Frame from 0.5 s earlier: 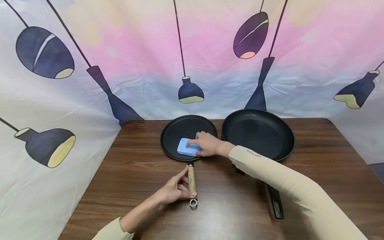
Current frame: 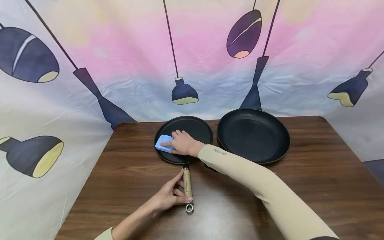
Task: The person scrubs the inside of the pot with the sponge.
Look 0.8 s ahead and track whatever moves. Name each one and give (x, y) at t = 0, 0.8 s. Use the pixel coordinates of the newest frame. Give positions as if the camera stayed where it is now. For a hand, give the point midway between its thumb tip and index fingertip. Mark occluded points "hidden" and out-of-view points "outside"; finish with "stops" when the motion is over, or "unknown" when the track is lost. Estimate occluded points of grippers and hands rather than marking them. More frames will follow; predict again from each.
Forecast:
light blue sponge: (166, 143) (182, 123)
right hand: (160, 148) (178, 126)

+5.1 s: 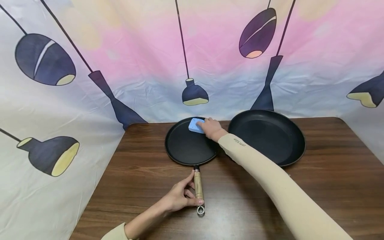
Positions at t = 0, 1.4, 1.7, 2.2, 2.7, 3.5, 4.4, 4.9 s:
light blue sponge: (197, 125) (177, 137) (190, 125) (191, 147) (198, 127) (189, 154) (203, 132) (202, 145)
right hand: (196, 127) (175, 138) (186, 127) (189, 151) (194, 131) (188, 157) (200, 136) (199, 147)

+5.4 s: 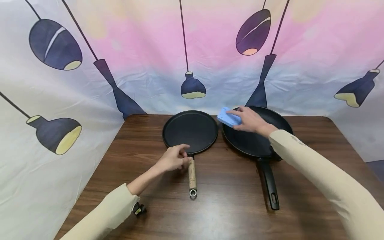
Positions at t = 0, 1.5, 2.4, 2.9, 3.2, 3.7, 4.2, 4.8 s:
light blue sponge: (229, 118) (287, 134) (237, 128) (264, 113) (264, 125) (265, 148) (238, 123) (240, 129)
right hand: (224, 121) (285, 135) (234, 130) (262, 115) unknown

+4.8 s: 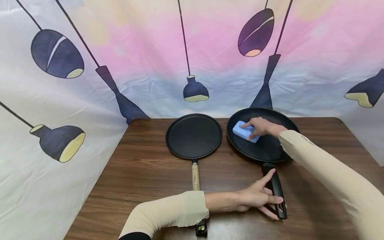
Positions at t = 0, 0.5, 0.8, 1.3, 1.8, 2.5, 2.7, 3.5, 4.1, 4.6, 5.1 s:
light blue sponge: (245, 131) (249, 143) (249, 123) (252, 145) (251, 126) (255, 149) (252, 133) (256, 127) (258, 123) (263, 142) (264, 141)
right hand: (240, 132) (242, 144) (244, 125) (245, 147) (246, 129) (249, 150) (247, 135) unknown

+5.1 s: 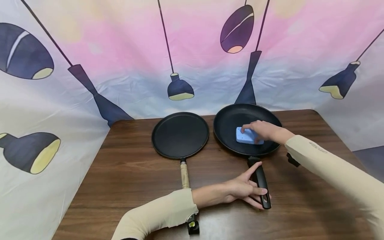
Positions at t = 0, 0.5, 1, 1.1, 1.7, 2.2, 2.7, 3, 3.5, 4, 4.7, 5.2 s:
light blue sponge: (249, 136) (247, 119) (254, 144) (252, 140) (253, 123) (245, 144) (229, 123) (249, 111) (242, 124) (234, 139) (255, 111) (275, 143)
right hand: (244, 138) (244, 122) (249, 146) (247, 142) (250, 126) (241, 147) (226, 126) (247, 113) unknown

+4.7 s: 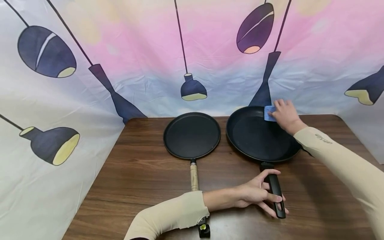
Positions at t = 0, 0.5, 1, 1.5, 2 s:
light blue sponge: (271, 113) (292, 149) (266, 153) (239, 127) hidden
right hand: (270, 115) (281, 148) (250, 153) (234, 128) unknown

